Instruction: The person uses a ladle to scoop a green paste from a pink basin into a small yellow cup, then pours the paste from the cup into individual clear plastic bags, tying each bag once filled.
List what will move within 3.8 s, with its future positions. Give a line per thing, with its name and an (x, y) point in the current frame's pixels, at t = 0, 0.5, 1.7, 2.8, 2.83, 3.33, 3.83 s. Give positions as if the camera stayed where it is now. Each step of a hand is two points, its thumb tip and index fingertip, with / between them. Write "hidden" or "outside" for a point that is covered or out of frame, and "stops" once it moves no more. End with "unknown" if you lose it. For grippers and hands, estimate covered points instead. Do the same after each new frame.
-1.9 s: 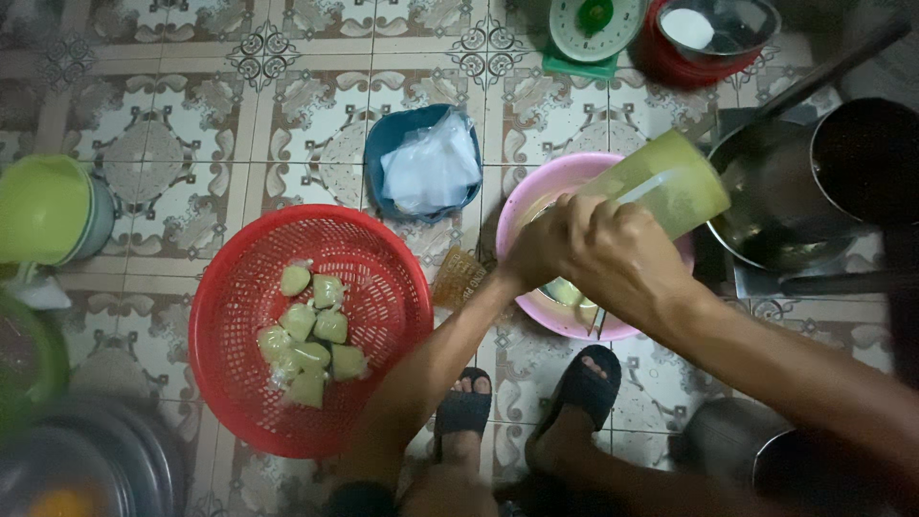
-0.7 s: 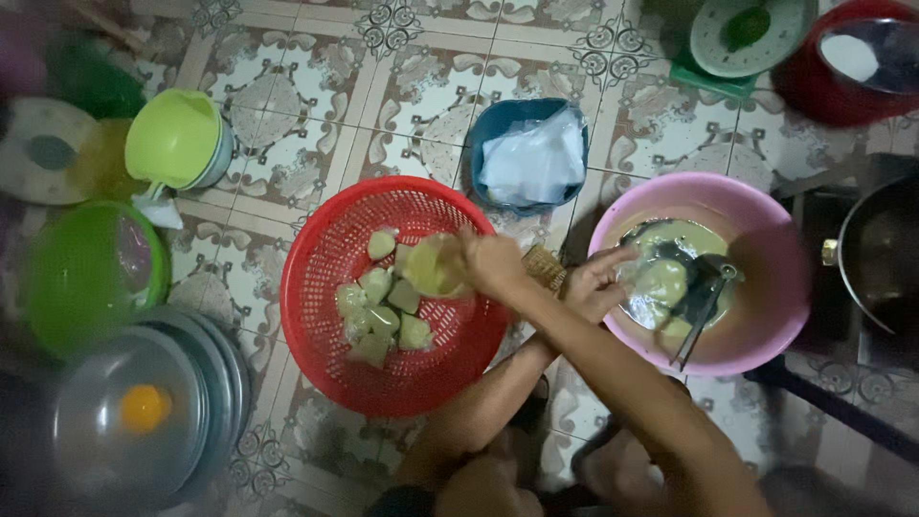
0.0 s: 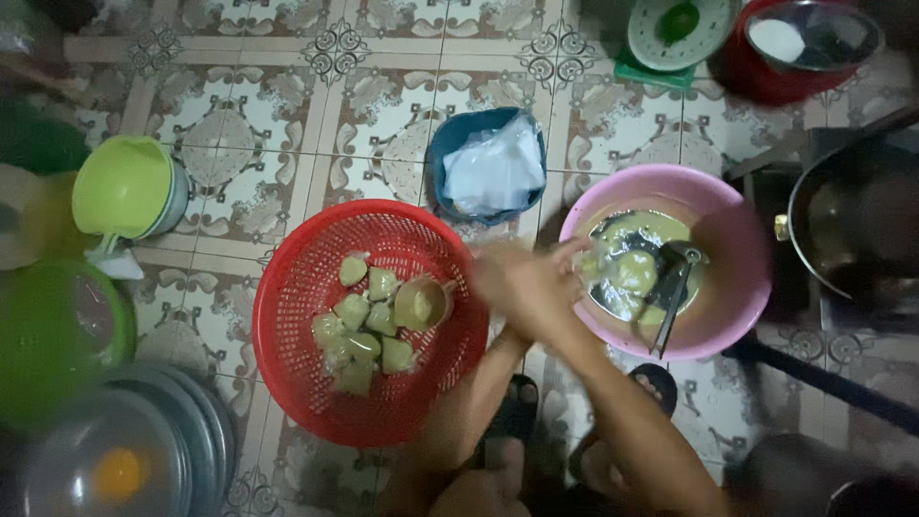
clear plastic bag of green paste: (595, 267) (587, 274) (572, 353) (491, 324) (491, 325) (502, 329) (502, 335)
left hand: (571, 286)/(585, 252) (579, 273)/(586, 235) (586, 359)/(588, 361) (487, 309)/(493, 302) (488, 310)/(494, 304) (505, 317)/(512, 317) (512, 327)/(519, 323)
right hand: (494, 272)/(496, 259) (588, 268)/(577, 272) (605, 323)/(574, 288) (556, 345)/(560, 339) (556, 345)/(561, 339) (557, 345)/(560, 340) (566, 347)/(566, 341)

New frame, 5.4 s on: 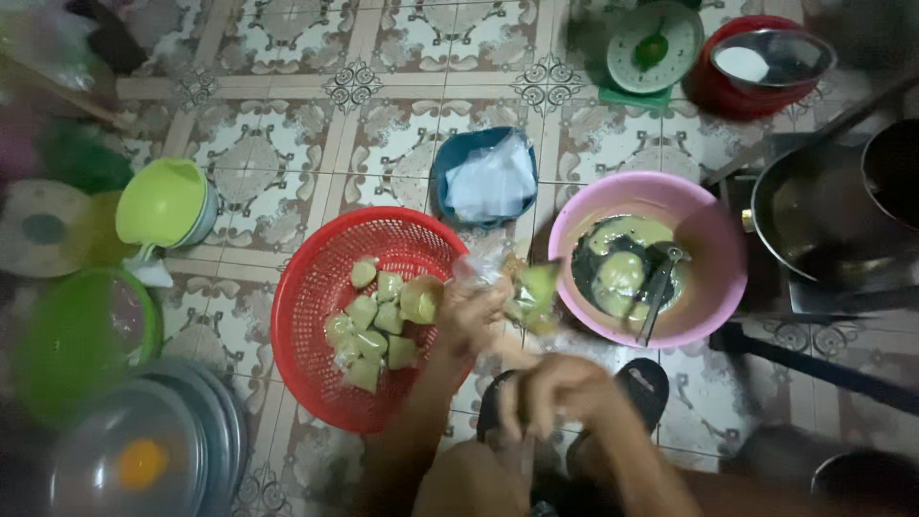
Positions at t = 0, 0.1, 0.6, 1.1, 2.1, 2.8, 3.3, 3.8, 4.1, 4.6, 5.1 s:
clear plastic bag of green paste: (526, 287) (531, 327) (525, 283) (530, 329) (504, 264) (519, 282) (510, 274) (508, 297) (520, 299) (520, 303) (446, 321)
left hand: (509, 291)/(497, 304) (523, 299)/(509, 305) (511, 286)/(501, 287) (533, 307)/(529, 302) (500, 266)/(506, 276) (502, 268)/(509, 272) (501, 266)/(500, 275) (497, 285)/(518, 274) (519, 287)/(512, 277) (518, 295)/(514, 282) (468, 329)/(445, 299)
right hand: (580, 359)/(587, 360) (552, 292)/(556, 306) (551, 348)/(571, 364) (558, 265)/(560, 287) (515, 288)/(515, 281) (505, 312)/(499, 297) (523, 296)/(522, 304) (534, 278)/(517, 271) (531, 289)/(513, 274) (531, 299)/(524, 290) (474, 346)/(460, 332)

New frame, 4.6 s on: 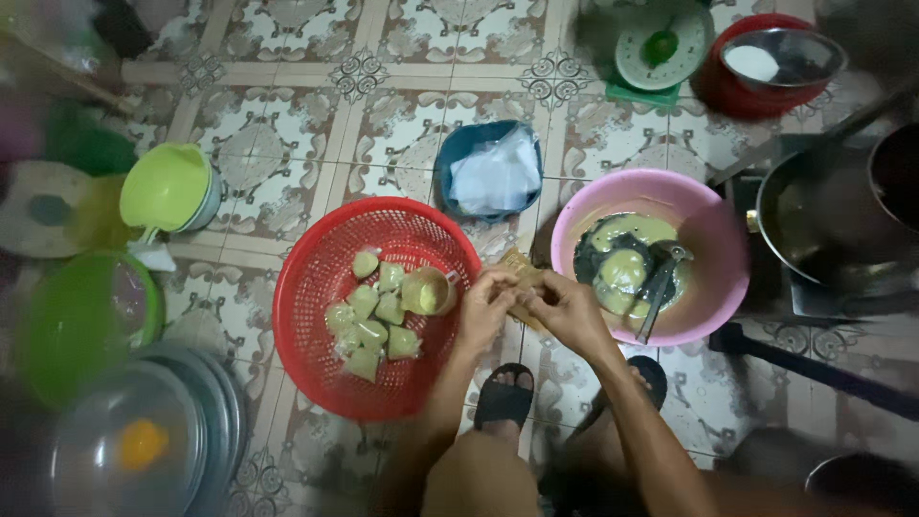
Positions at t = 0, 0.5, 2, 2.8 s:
clear plastic bag of green paste: (520, 297) (446, 312) hidden hidden
left hand: (518, 289)/(515, 276) (467, 321)/(445, 290) (489, 335)/(482, 329) (468, 285)/(462, 278)
right hand: (531, 293)/(525, 284) (473, 337)/(460, 323) (637, 354)/(636, 330) (645, 350)/(644, 337)

